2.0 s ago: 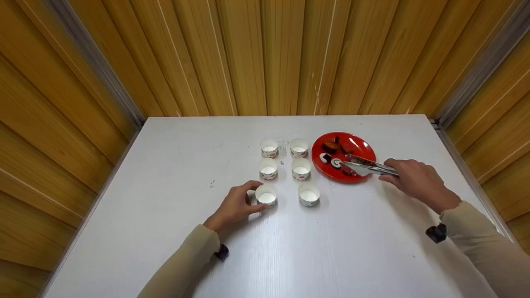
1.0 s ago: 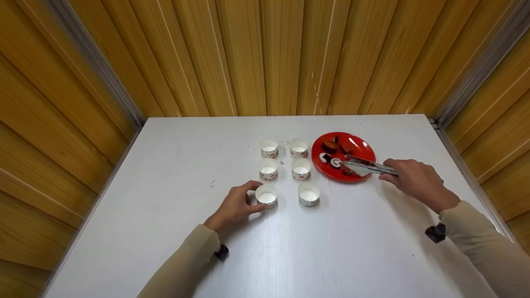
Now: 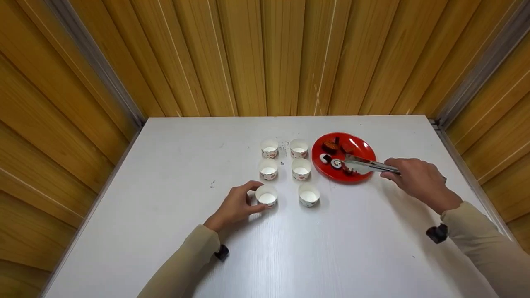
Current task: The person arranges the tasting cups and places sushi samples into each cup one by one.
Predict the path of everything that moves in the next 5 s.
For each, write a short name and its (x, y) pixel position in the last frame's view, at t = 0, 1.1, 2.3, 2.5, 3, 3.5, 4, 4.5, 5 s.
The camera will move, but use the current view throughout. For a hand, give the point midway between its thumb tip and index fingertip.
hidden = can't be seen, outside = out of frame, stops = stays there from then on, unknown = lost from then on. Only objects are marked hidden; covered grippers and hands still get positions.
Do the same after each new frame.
metal tongs: (370, 166) (362, 163) (330, 167) (324, 168) (306, 174) (291, 182) (286, 185) stops
sushi roll with red and green filling: (349, 168) (341, 166) (308, 173) (302, 175) (284, 181) (270, 190) (266, 193) (266, 195) (265, 198)
right hand: (388, 177) (379, 175) (349, 179) (343, 179) (324, 183) (310, 190) (304, 194) stops

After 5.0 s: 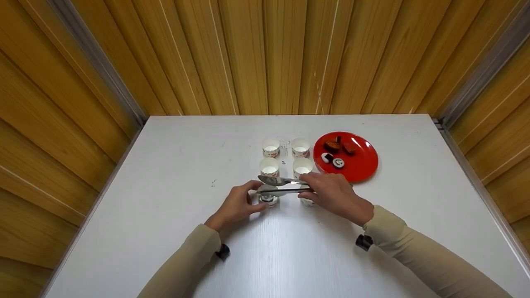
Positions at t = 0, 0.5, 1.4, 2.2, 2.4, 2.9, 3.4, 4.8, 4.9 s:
metal tongs: (286, 186) (286, 185) (306, 171) (334, 156) (340, 154) (348, 154) (353, 155) (358, 158) (358, 158)
left hand: (272, 198) (271, 199) (269, 192) (290, 190) (297, 191) (308, 192) (312, 193) stops
right hand: (305, 195) (305, 194) (325, 180) (351, 165) (356, 164) (364, 163) (370, 164) (376, 167) (376, 167)

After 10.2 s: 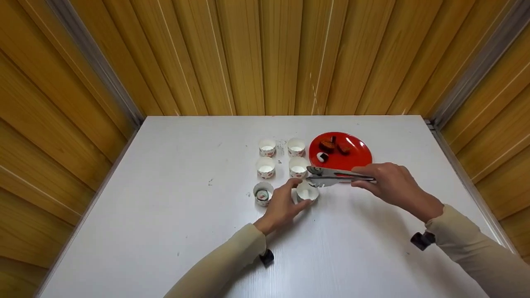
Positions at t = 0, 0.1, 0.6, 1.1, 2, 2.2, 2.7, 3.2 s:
smiley-face sushi roll: (314, 181) (313, 183) (309, 191) stops
right hand: (356, 183) (355, 184) (350, 192) (349, 193) (349, 192) (349, 191) (352, 186) (352, 179)

